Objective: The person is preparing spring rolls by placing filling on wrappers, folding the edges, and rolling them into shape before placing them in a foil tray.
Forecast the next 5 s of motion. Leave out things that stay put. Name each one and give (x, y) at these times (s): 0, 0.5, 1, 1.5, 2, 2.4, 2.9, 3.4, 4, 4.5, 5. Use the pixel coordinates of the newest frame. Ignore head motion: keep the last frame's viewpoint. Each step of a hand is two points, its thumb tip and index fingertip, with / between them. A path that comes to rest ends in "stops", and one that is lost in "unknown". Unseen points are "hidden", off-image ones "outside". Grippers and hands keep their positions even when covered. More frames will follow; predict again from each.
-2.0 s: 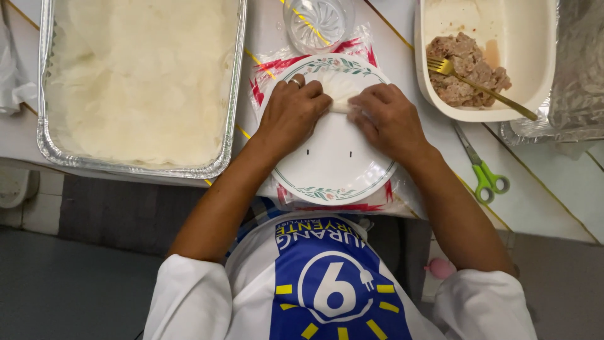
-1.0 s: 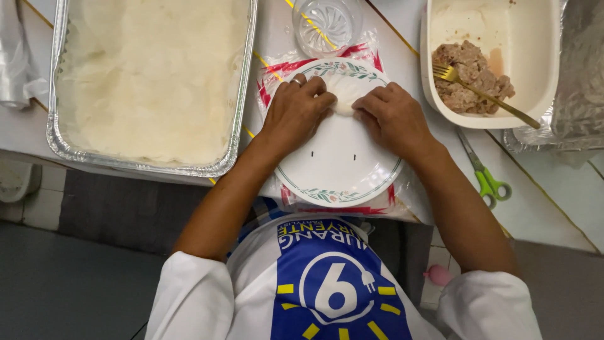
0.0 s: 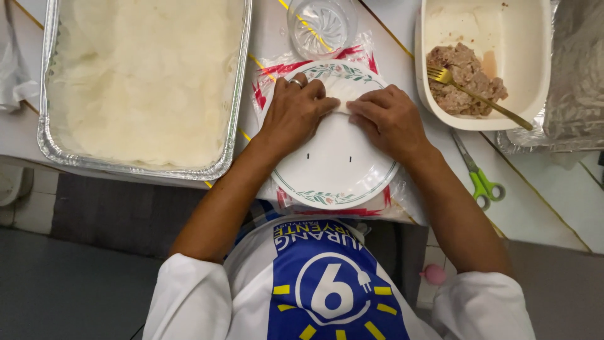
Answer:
white spring roll: (343, 108) (341, 103) (336, 102) (344, 102) (344, 100) (346, 100) (347, 100) (347, 96) (345, 93) (344, 88) (344, 86)
left hand: (329, 107)/(332, 106) (331, 101)/(333, 103) (327, 107)/(331, 94) (330, 102)/(328, 102) (329, 98)/(327, 100) (334, 104)/(339, 98) (337, 98)/(338, 96) (336, 98)/(337, 97) (335, 98)/(335, 91) (334, 88)/(333, 90) (336, 87)/(331, 86)
right hand: (352, 109)/(350, 107) (350, 110)/(346, 103) (347, 105)/(346, 102) (356, 104)/(352, 96) (352, 108)/(352, 100) (357, 101)/(353, 100) (357, 97)/(355, 96) (361, 93)/(356, 89) (356, 96)/(354, 96) (355, 91)/(351, 88) (352, 90)/(351, 86)

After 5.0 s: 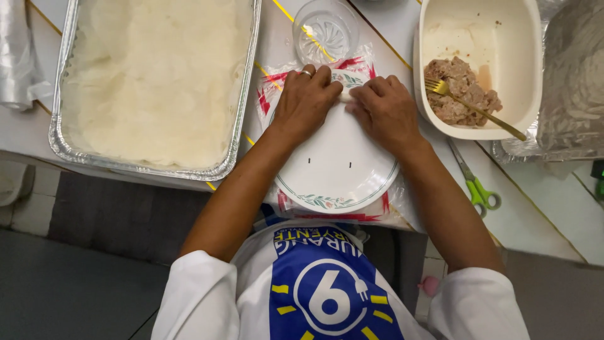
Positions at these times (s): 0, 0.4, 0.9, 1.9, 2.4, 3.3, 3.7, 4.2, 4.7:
white spring roll: (345, 94) (343, 92) (344, 91) (339, 125) (330, 134) (334, 141) (333, 141) (334, 147) (332, 148)
left hand: (338, 95)/(334, 94) (334, 96)/(336, 87) (336, 92)/(333, 91) (330, 129)/(338, 116) (325, 143)/(329, 127) (336, 149)/(337, 132) (330, 147)/(334, 133) (327, 155)/(329, 145) (326, 155)/(328, 146)
right hand: (353, 98)/(353, 95) (355, 94)/(353, 93) (355, 95)/(351, 93) (344, 125)/(339, 115) (344, 138)/(351, 114) (344, 141)/(347, 136) (341, 143)/(345, 136) (334, 150)/(339, 138) (338, 150)/(337, 133)

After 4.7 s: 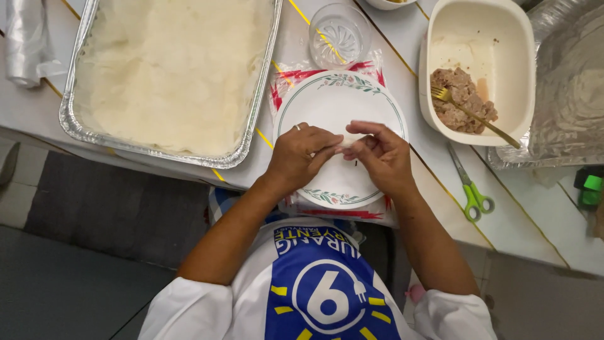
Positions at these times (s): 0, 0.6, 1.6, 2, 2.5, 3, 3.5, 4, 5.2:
white spring roll: (346, 142) (340, 144) (328, 148) (326, 149) (332, 147) (326, 143) (327, 145) (330, 147) (328, 151)
left hand: (339, 148)/(342, 140) (338, 147)/(341, 135) (333, 149)/(339, 137) (333, 152)/(337, 138) (329, 156)/(333, 138) (325, 148)/(324, 135) (331, 151)/(330, 135) (335, 155)/(338, 136) (332, 155)/(336, 141)
right hand: (352, 143)/(352, 128) (353, 143)/(351, 139) (340, 152)/(338, 142) (339, 153)/(339, 145) (353, 145)/(346, 139) (342, 152)/(340, 140) (340, 155)/(342, 136) (343, 151)/(341, 138) (338, 158)/(337, 146)

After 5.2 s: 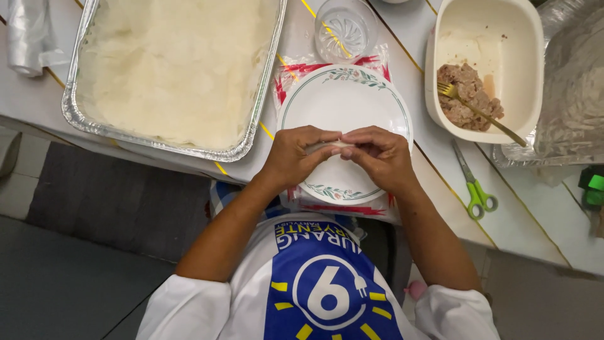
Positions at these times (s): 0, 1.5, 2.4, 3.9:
white spring roll: (333, 144) (338, 142) (340, 153) (350, 154)
left hand: (337, 149)/(341, 135) (338, 146)/(338, 137) (338, 153)/(341, 150) (345, 159)/(353, 145)
right hand: (343, 153)/(342, 140) (348, 145)/(351, 139) (342, 159)/(342, 144) (353, 157)/(355, 144)

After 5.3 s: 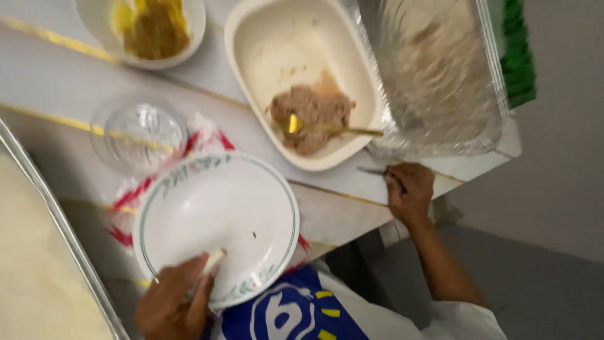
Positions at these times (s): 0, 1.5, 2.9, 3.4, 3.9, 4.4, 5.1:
white spring roll: (210, 264) outside outside outside outside outside outside
green-handled scissors: (393, 175) (502, 253) hidden hidden hidden hidden hidden
empty foil tray: (434, 68) (439, 120) (472, 238) (391, 231) (396, 215) (421, 282) (421, 282)
left hand: (211, 268)/(202, 257) outside outside outside outside outside/(290, 338) outside
right hand: (390, 173)/(389, 170) (476, 176)/(532, 180) (523, 235)/(529, 222) (436, 192)/(452, 169) (441, 173)/(470, 155) (357, 336)/(354, 318) outside

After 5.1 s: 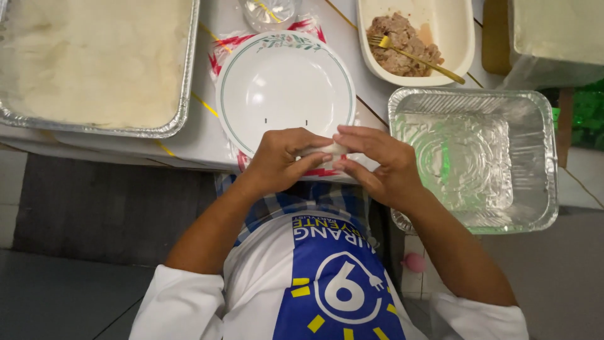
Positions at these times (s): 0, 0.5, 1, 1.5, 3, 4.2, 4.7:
white spring roll: (326, 150) (320, 149) (316, 149) (313, 154) (309, 155) (270, 116) (253, 101)
left hand: (327, 156)/(332, 140) (327, 156)/(330, 139) (322, 157)/(325, 138) (321, 162)/(325, 146) (319, 160)/(321, 143) (274, 118)/(280, 108) (256, 102)/(264, 97)
right hand: (336, 161)/(337, 141) (338, 153)/(335, 139) (331, 155)/(331, 139) (324, 157)/(325, 143) (327, 164)/(328, 141) (293, 40)/(286, 32) (265, 18)/(274, 16)

